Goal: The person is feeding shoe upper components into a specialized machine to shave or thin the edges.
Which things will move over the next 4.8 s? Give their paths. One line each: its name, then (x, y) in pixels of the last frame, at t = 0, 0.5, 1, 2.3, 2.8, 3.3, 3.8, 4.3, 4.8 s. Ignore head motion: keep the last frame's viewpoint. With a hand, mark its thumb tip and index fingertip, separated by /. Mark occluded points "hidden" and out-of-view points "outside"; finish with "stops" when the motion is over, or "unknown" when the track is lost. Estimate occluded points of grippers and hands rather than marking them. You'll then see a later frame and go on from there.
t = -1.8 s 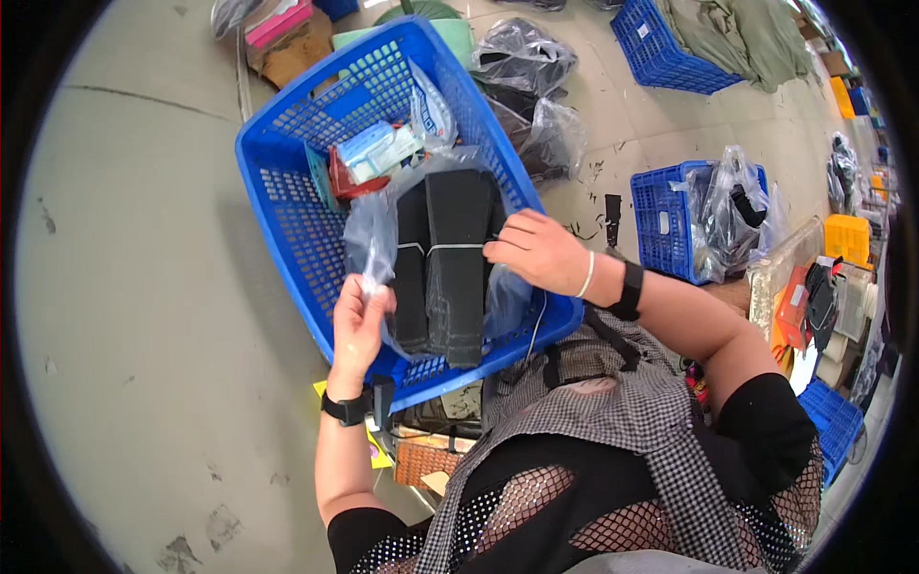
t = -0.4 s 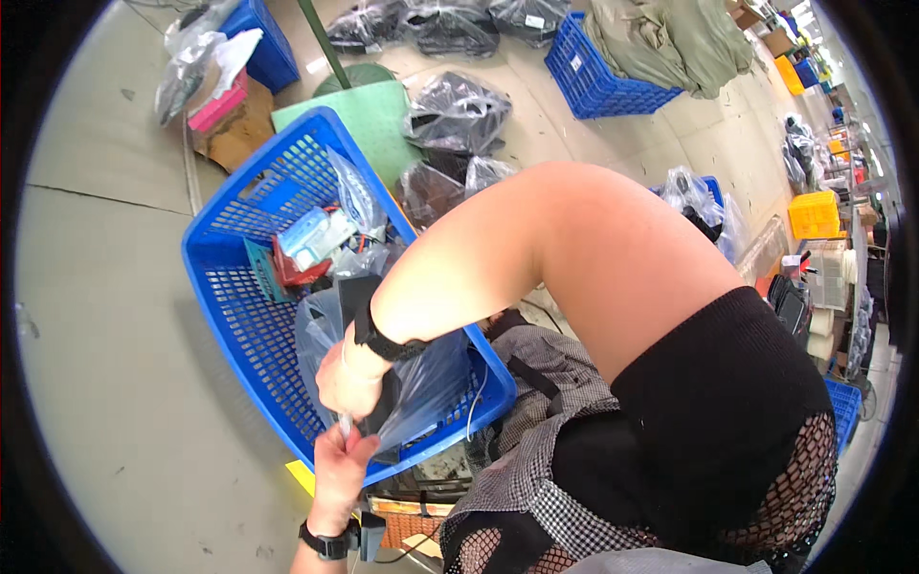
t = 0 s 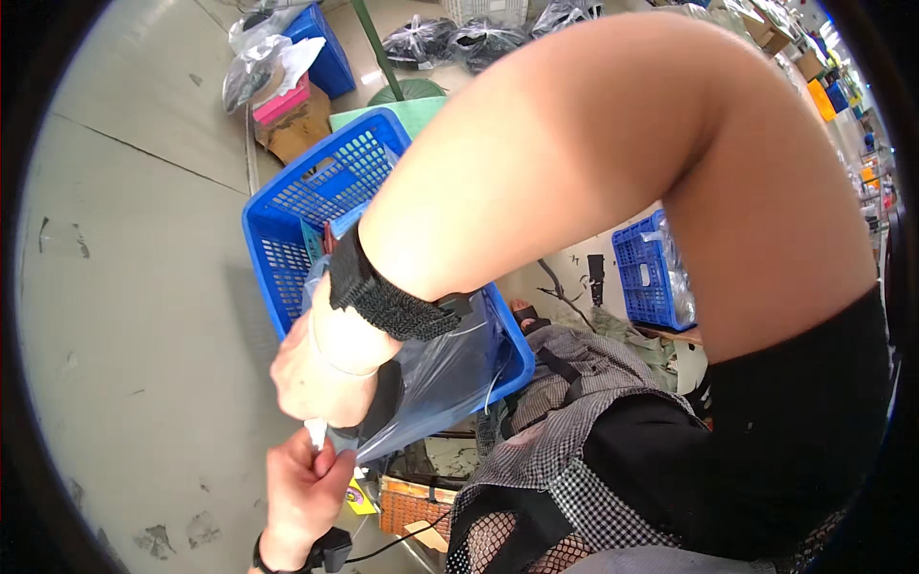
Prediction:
clear plastic bag of bundled black strips: (409, 366) (597, 313) (806, 221) (653, 72) (642, 46) (615, 23) (560, 8) outside (497, 31)
right hand: (362, 441)/(360, 413) (463, 529)/(448, 490) (817, 384)/(809, 357) (688, 132)/(690, 135) (678, 89)/(678, 93) (653, 55)/(656, 57) (598, 28)/(595, 29) outside (513, 10)/(516, 13)

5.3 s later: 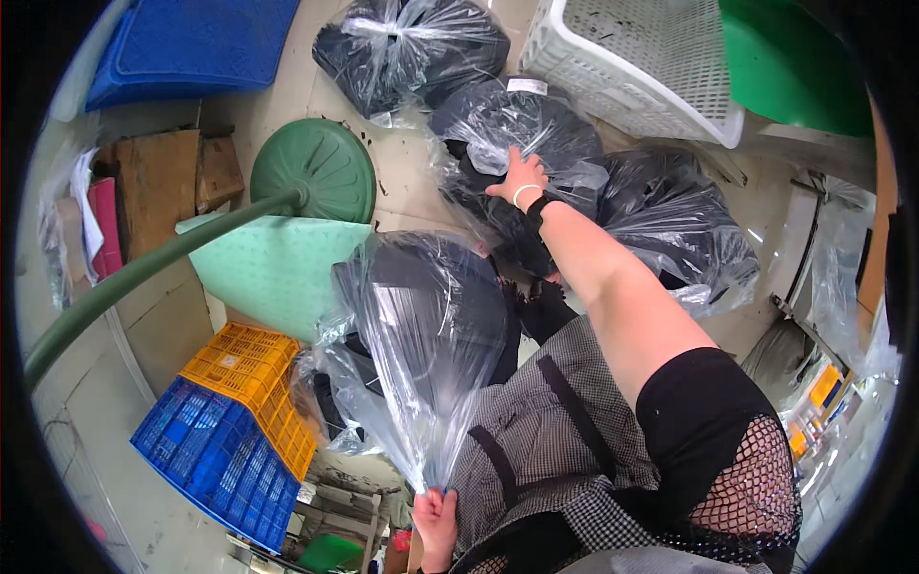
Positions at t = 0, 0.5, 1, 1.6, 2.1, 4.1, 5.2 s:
clear plastic bag of bundled black strips: (427, 330) (426, 322) (419, 319) (409, 320) (435, 224) (389, 314) (389, 314)
labelled clear bag of black pieces: (514, 158) (519, 152) (518, 172) (596, 233) (679, 301) (564, 295) (378, 507)
left hand: (453, 495)/(441, 507) (450, 486)/(434, 501) (442, 473)/(427, 486) (407, 383)/(397, 394) (394, 278)/(392, 273) (556, 502)/(558, 498) (588, 504)/(588, 496)
right hand: (491, 193)/(514, 153) (531, 169)/(536, 167) (539, 216)/(536, 210) (638, 332)/(635, 316) (694, 405)/(697, 385) (627, 372)/(630, 344) (349, 534)/(349, 529)

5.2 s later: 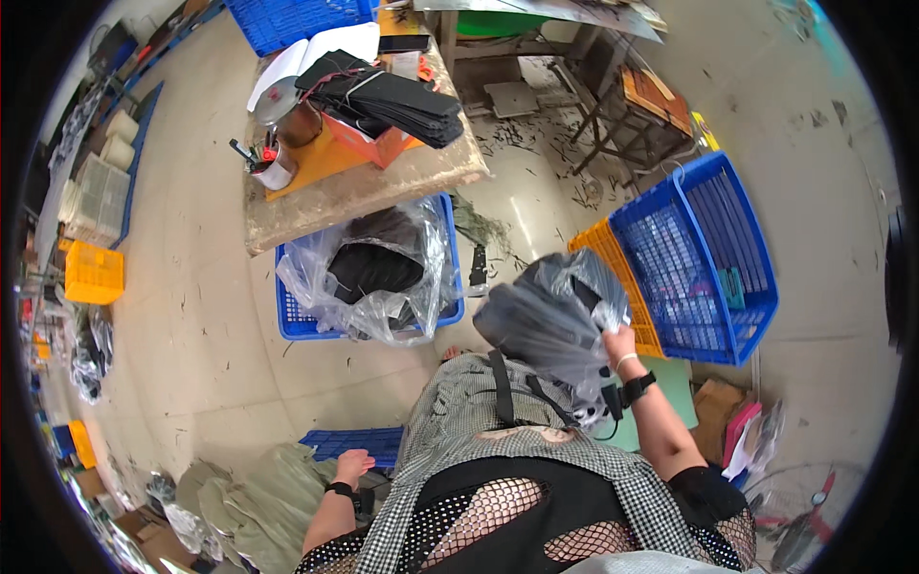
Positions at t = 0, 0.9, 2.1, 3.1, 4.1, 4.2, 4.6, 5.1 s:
labelled clear bag of black pieces: (553, 316) (545, 175) outside outside hidden hidden hidden hidden
left hand: (362, 451)/(366, 451) (519, 232)/(518, 233) outside (660, 55)/(626, 55) (725, 485)/(677, 497) (655, 538)/(626, 543) (609, 547)/(602, 545) (615, 573)/(610, 572)
right hand: (604, 333)/(600, 329) (592, 140)/(594, 140) outside outside (458, 389)/(450, 409) (446, 426)/(439, 444) (437, 483)/(430, 493) outside

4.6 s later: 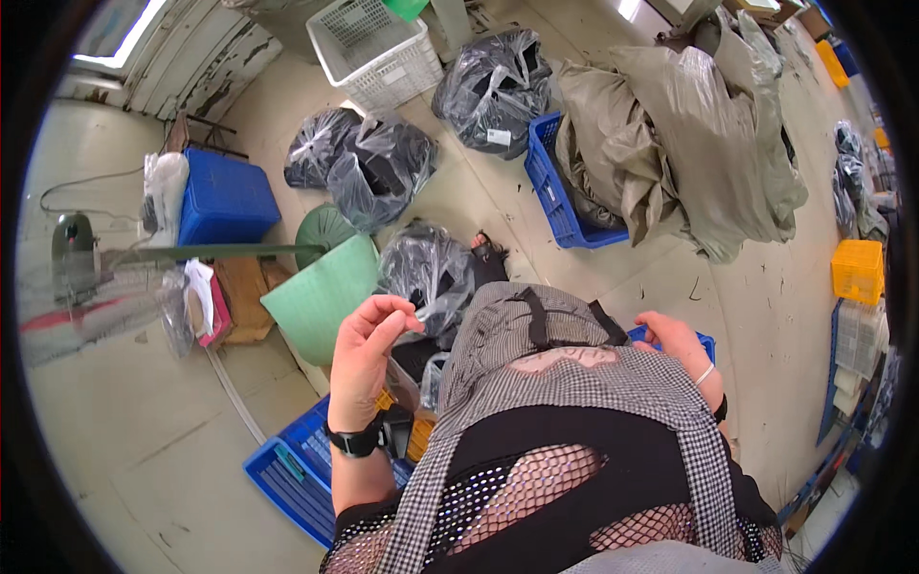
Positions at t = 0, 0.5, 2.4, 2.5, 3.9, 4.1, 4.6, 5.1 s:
knotted clear bag of black pieces: (319, 146) (319, 146) (317, 154) (319, 152) (300, 129) (292, 124) (323, 163) (392, 251)
left hand: (397, 316)/(407, 312) (319, 184)/(326, 182) (466, 260)/(472, 258) (467, 259)/(473, 257) (545, 163)/(551, 162) (560, 94)/(564, 93) (538, 152)/(538, 146) (552, 194)/(551, 190)
right hand: (637, 348)/(640, 325) (552, 183)/(547, 159) (315, 156)/(311, 147) (315, 156)/(309, 146) (290, 105)/(296, 105) (281, 93)/(288, 89) (309, 119)/(315, 107) (358, 190)/(357, 188)

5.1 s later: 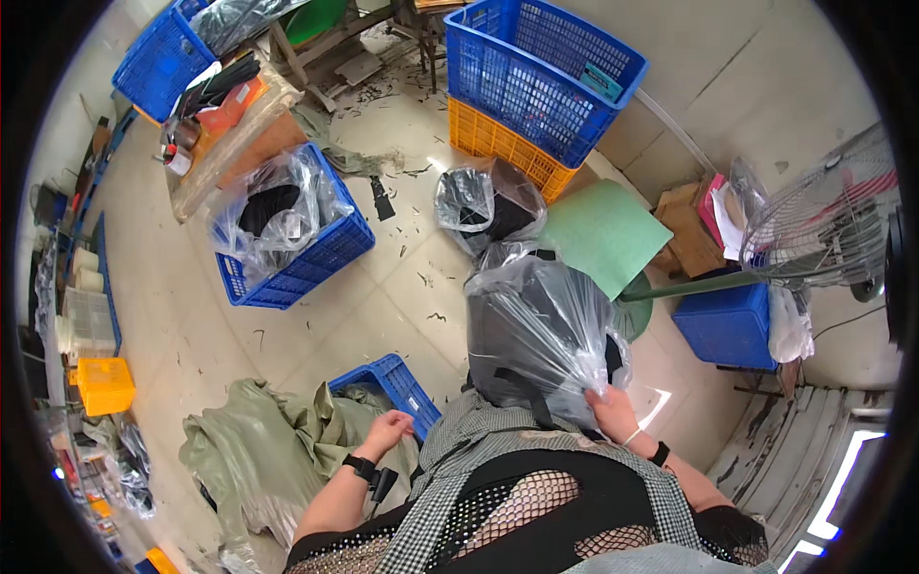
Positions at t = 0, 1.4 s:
knotted clear bag of black pieces: (546, 337) (561, 348)

